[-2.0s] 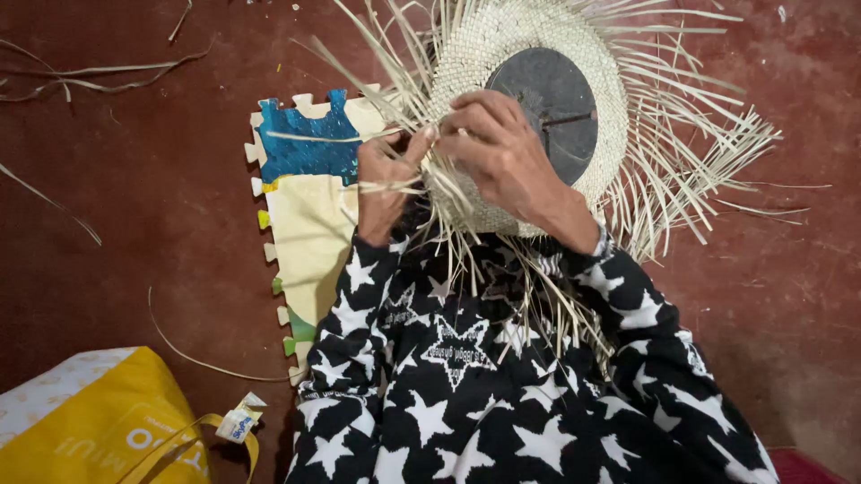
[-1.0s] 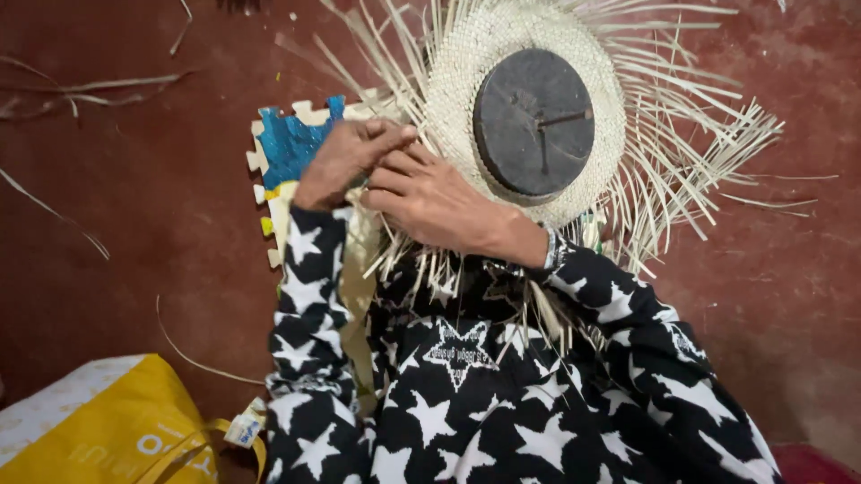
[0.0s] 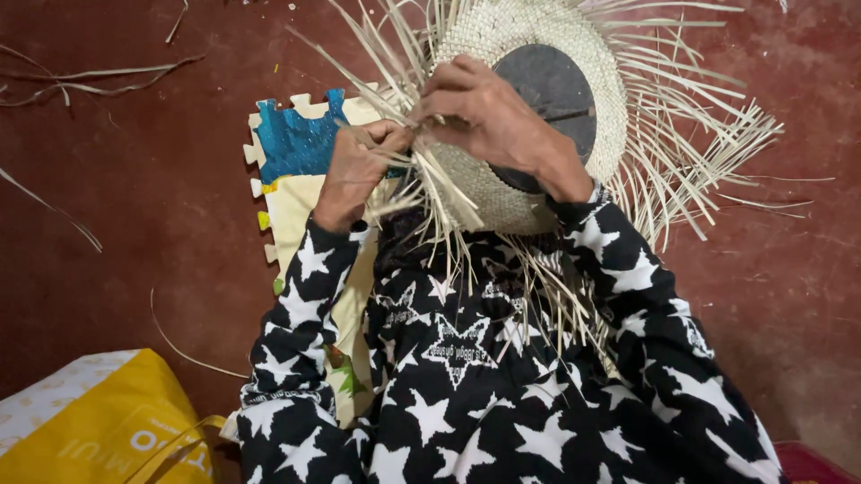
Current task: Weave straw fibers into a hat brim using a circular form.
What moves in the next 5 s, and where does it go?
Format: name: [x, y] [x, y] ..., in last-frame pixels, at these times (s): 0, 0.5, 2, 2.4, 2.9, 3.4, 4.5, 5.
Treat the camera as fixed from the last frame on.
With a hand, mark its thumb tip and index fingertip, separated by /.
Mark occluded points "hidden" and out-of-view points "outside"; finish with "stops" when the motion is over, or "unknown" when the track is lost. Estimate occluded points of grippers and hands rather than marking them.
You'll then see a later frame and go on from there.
left hand: [414, 130]/[415, 154] [406, 135]/[418, 146] [410, 131]/[418, 144] [407, 137]/[416, 130] [416, 120]/[417, 138] [418, 125]/[420, 120] [426, 121]/[429, 132] [423, 123]/[430, 136]
right hand: [426, 137]/[417, 120] [419, 143]/[414, 129] [429, 125]/[412, 125] [416, 122]/[418, 117] [439, 135]/[421, 129] [423, 113]/[426, 109] [407, 95]/[426, 88] [428, 93]/[425, 86]

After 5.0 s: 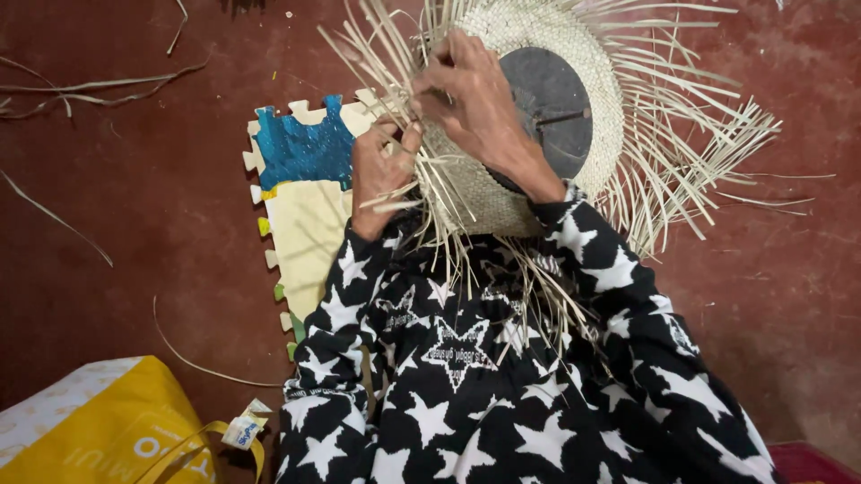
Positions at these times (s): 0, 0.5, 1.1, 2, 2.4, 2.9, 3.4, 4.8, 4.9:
left hand: [418, 127]/[425, 140] [416, 126]/[418, 150] [411, 135]/[408, 125] [426, 131]/[408, 156] [409, 134]/[401, 156] [411, 127]/[395, 156] [402, 135]/[415, 148] [411, 130]/[413, 122] [406, 134]/[412, 124]
right hand: [422, 98]/[419, 91] [472, 172]/[459, 189] [434, 120]/[418, 113] [363, 222]/[372, 219] [517, 87]/[492, 91] [417, 129]/[416, 119] [405, 127]/[414, 122] [405, 117]/[410, 103] [411, 123]/[413, 114]

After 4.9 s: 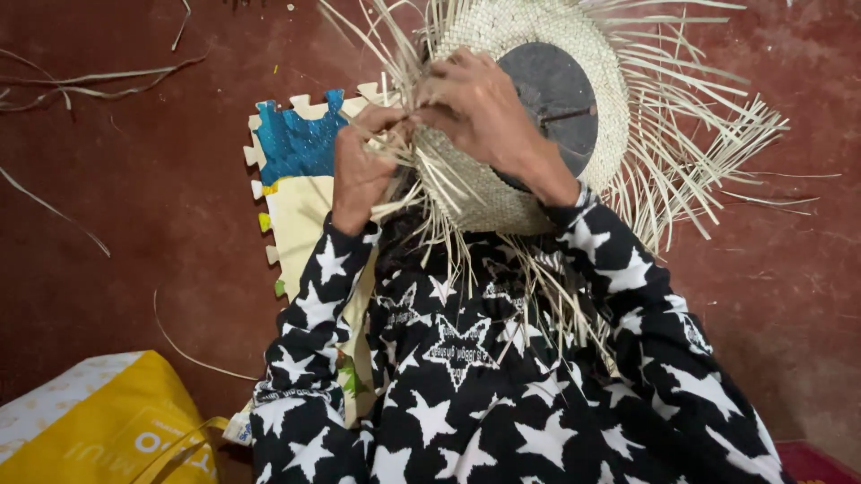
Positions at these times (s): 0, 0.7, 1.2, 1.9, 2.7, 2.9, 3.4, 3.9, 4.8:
left hand: [410, 131]/[416, 120] [423, 117]/[421, 119] [421, 112]/[425, 127] [423, 116]/[427, 112] [415, 109]/[408, 102] [421, 111]/[414, 118] [415, 121]/[407, 141] [408, 123]/[415, 126] [405, 119]/[407, 108]
right hand: [416, 119]/[417, 110] [420, 110]/[425, 102] [411, 90]/[425, 84] [431, 112]/[437, 102] [436, 108]/[436, 106] [388, 163]/[379, 164] [442, 127]/[388, 128] [425, 118]/[423, 101] [414, 102]/[411, 93]

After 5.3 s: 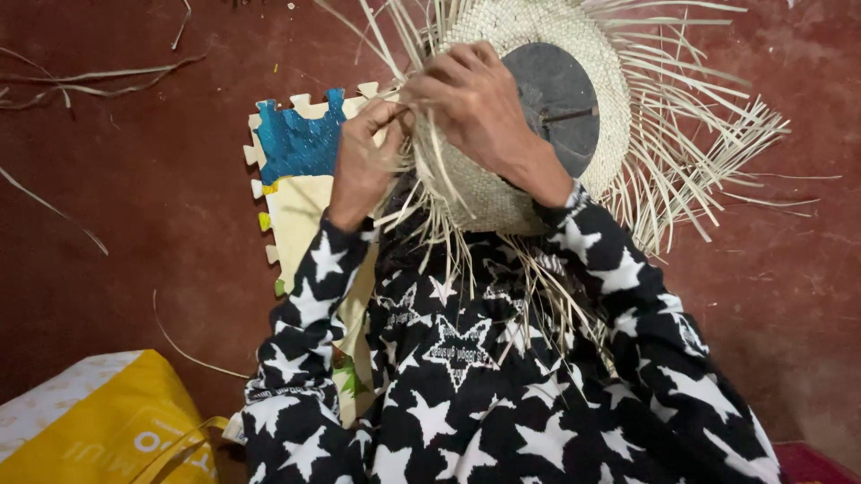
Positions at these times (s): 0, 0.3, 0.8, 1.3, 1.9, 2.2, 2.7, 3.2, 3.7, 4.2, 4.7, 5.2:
woven straw hat on a dark round form: [527, 113] [528, 112] [530, 113] [528, 112] [527, 111] [530, 109] [533, 107] [532, 107] [526, 112] [513, 126] [501, 136] [493, 139]
left hand: [408, 118]/[417, 128] [416, 117]/[419, 108] [418, 114]/[430, 113] [424, 104]/[427, 120] [431, 97]/[436, 95] [425, 103]/[416, 115] [421, 97]/[419, 117] [424, 106]/[416, 151] [420, 114]/[429, 159] [391, 131]/[406, 127] [261, 273]/[224, 299] [384, 233]/[391, 218]
right hand: [419, 96]/[407, 86] [418, 104]/[427, 95] [421, 83]/[428, 86] [434, 115]/[422, 108] [435, 85]/[421, 73] [448, 82]/[433, 70] [439, 75]/[432, 74] [452, 196]/[443, 200] [470, 214]/[441, 175] [474, 227]/[427, 231] [451, 232]/[419, 230] [454, 219]/[424, 224]

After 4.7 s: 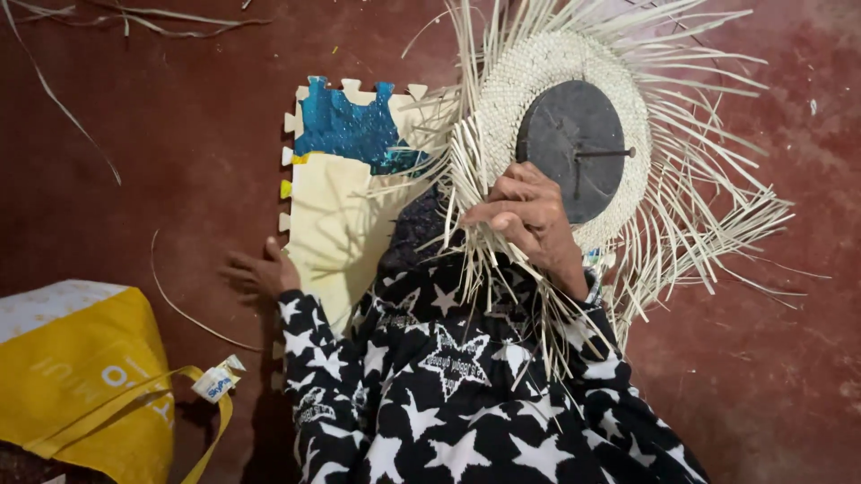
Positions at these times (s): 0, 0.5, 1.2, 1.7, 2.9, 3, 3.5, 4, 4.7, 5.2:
thin curved straw strand: [184, 315] [184, 315] [184, 315] [224, 284] [338, 186] [307, 194] [299, 161] [297, 157] [294, 158] [300, 145]
left hand: [269, 239]/[226, 255] [399, 228]/[410, 215] [387, 264]/[388, 255] [344, 155]/[344, 156] [461, 124]/[456, 125] [464, 116]/[460, 133] [445, 121]/[450, 118] [443, 119]/[437, 137] [450, 133]/[466, 141] [459, 118]/[454, 140]
right hand: [495, 223]/[460, 218] [497, 214]/[463, 215] [492, 217]/[468, 220] [494, 213]/[473, 213] [545, 90]/[566, 60] [510, 104]/[522, 77] [474, 129]/[465, 111] [471, 124]/[462, 99] [474, 107]/[466, 93] [473, 125]/[461, 111]

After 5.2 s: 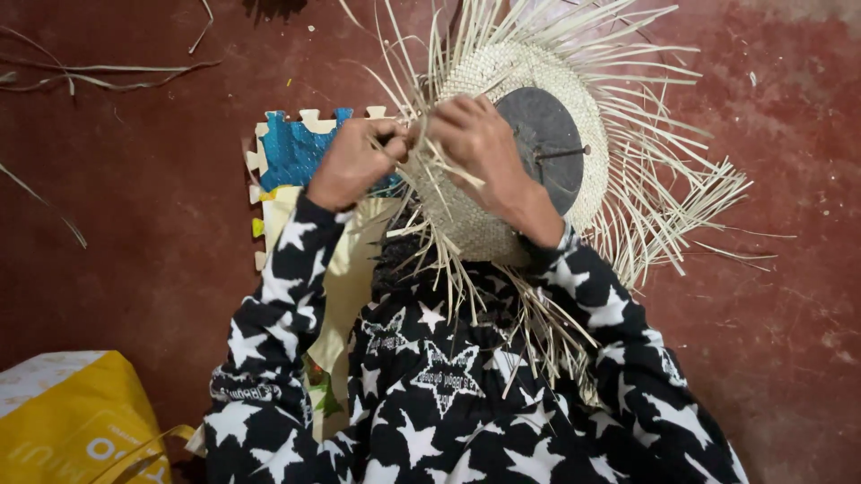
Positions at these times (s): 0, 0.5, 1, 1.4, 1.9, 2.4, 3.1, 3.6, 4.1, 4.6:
thin curved straw strand: [256, 186] [270, 182] [289, 179] [290, 176] [305, 173] [294, 171] [284, 206] [302, 178] [313, 176] [308, 187]
left hand: [411, 138]/[409, 159] [413, 131]/[436, 143] [423, 132]/[433, 144] [420, 130]/[433, 131] [429, 130]/[421, 145] [440, 117]/[438, 131] [450, 109]/[435, 137] [430, 121]/[412, 152] [449, 124]/[428, 152] [429, 150]/[420, 128]
right hand: [425, 142]/[411, 132] [416, 123]/[414, 115] [435, 140]/[421, 130] [430, 124]/[425, 112] [452, 145]/[446, 139] [448, 112]/[454, 97] [448, 150]/[451, 149] [473, 202]/[469, 198] [492, 246]/[486, 259] [483, 136]/[431, 132]

